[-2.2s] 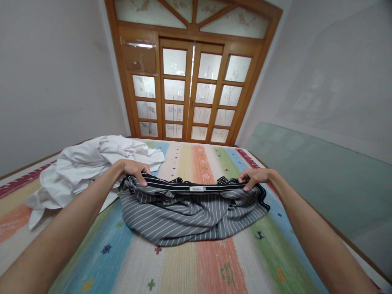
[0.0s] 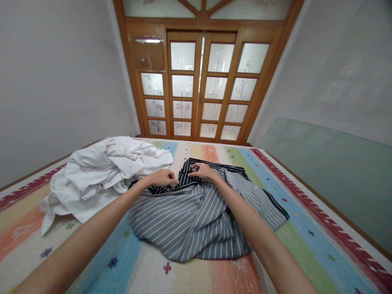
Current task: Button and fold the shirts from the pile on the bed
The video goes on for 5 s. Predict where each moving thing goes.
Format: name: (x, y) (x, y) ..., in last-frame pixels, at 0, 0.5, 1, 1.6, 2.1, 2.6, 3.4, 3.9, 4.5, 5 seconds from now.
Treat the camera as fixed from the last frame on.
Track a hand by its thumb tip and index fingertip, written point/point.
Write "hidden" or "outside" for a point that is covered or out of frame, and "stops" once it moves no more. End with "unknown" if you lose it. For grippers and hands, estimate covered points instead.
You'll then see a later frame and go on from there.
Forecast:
black shirt with white stripes: (202, 211) (200, 209) (207, 209) (205, 209) (205, 205) (211, 216) (208, 227) (205, 224) (205, 223) (204, 217)
left hand: (178, 184)/(173, 186) (143, 207)/(141, 204) (178, 210)/(173, 204) (149, 209)/(150, 204) (135, 176)/(134, 183) (209, 275)/(216, 258) (175, 264)/(167, 253) (185, 189)/(182, 191) (186, 162)/(185, 165) (175, 147)/(173, 151)
right hand: (189, 174)/(191, 171) (201, 158)/(202, 160) (200, 168)/(207, 163) (205, 176)/(200, 172) (214, 164)/(210, 161) (214, 177)/(212, 171) (205, 191)/(204, 183) (206, 190)/(204, 184) (208, 189)/(206, 183) (212, 190)/(211, 182)

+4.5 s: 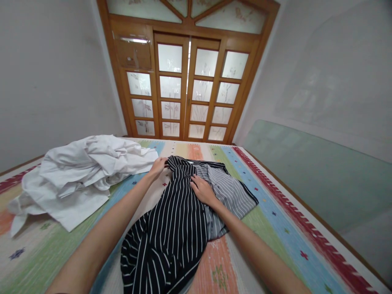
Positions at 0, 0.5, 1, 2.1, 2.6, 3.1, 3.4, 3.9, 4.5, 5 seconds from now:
black shirt with white stripes: (187, 214) (187, 209) (187, 210) (187, 210) (187, 209) (187, 208) (187, 209) (186, 206) (185, 203) (185, 201)
left hand: (171, 159)/(170, 162) (160, 145)/(158, 149) (153, 174)/(145, 175) (133, 163)/(128, 160) (162, 165)/(164, 161) (181, 165)/(181, 173) (177, 172)/(180, 167) (173, 165)/(171, 163) (174, 164)/(174, 165) (176, 170)/(172, 163)
right hand: (191, 183)/(190, 178) (195, 184)/(195, 177) (197, 171)/(196, 169) (185, 171)/(188, 165) (184, 182)/(182, 176) (193, 172)/(193, 176) (203, 168)/(201, 165) (209, 165)/(206, 164) (193, 164)/(191, 163) (191, 165)/(192, 160)

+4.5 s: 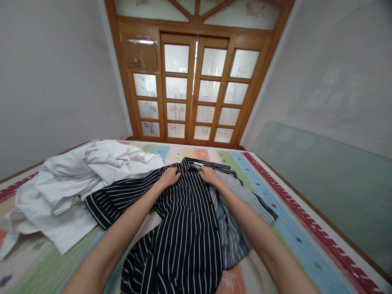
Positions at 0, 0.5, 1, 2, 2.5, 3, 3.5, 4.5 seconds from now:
black shirt with white stripes: (191, 217) (191, 215) (191, 217) (190, 222) (190, 226) (190, 218) (192, 226) (199, 222)
left hand: (180, 173)/(179, 173) (182, 179)/(177, 171) (180, 177)/(177, 169) (151, 225)/(154, 217) (141, 261)/(147, 253) (121, 216)/(122, 214) (115, 281)/(126, 245) (121, 226)/(115, 219)

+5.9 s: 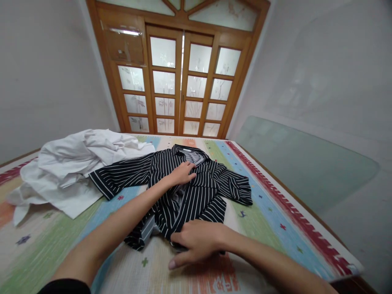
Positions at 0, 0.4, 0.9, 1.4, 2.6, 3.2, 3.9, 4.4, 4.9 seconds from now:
left hand: (195, 174)/(196, 169) (196, 165)/(198, 162) (187, 163)/(187, 154) (188, 165)/(198, 160) (179, 163)/(178, 158) (187, 160)/(183, 154) (187, 159)/(187, 153) (184, 155)/(185, 153) (181, 152)/(182, 152)
right hand: (170, 270)/(179, 250) (181, 259)/(195, 254) (225, 184)/(224, 178) unknown

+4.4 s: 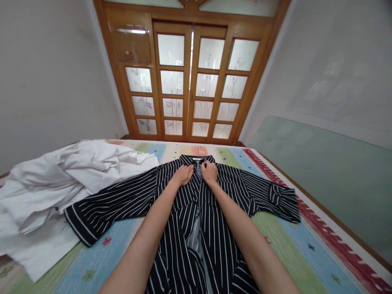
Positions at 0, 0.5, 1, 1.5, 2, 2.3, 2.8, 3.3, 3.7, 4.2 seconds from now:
black shirt with white stripes: (196, 214) (194, 213) (195, 211) (194, 214) (196, 223) (197, 227) (196, 235) (197, 231) (202, 250) (203, 250)
left hand: (193, 170)/(195, 167) (190, 166)/(191, 165) (195, 171)/(197, 167) (192, 176)/(192, 173) (186, 184)/(186, 181) (160, 204)/(168, 197) outside/(142, 282) (93, 272)/(98, 253) outside/(110, 278) outside/(109, 255)
right hand: (204, 164)/(202, 165) (203, 167)/(196, 165) (204, 168)/(198, 162) (201, 170)/(194, 165) (220, 185)/(209, 183) (263, 248)/(246, 230) (262, 263)/(252, 255) (316, 268)/(328, 268) outside outside

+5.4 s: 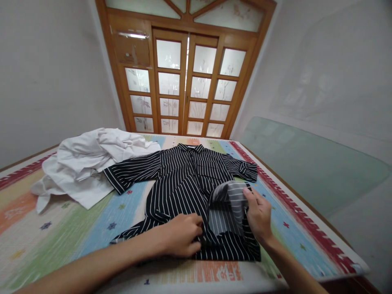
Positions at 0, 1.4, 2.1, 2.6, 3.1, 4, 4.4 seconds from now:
left hand: (199, 243)/(196, 243) (145, 179)/(147, 175) (185, 245)/(182, 244) (194, 239)/(185, 234) (200, 187)/(198, 181) (193, 183)/(192, 174) (192, 191)/(193, 181)
right hand: (244, 190)/(240, 199) (238, 266)/(246, 262) (209, 242)/(211, 242) (205, 201)/(207, 202) (216, 196)/(217, 202) (253, 212)/(257, 210) (248, 224)/(249, 213)

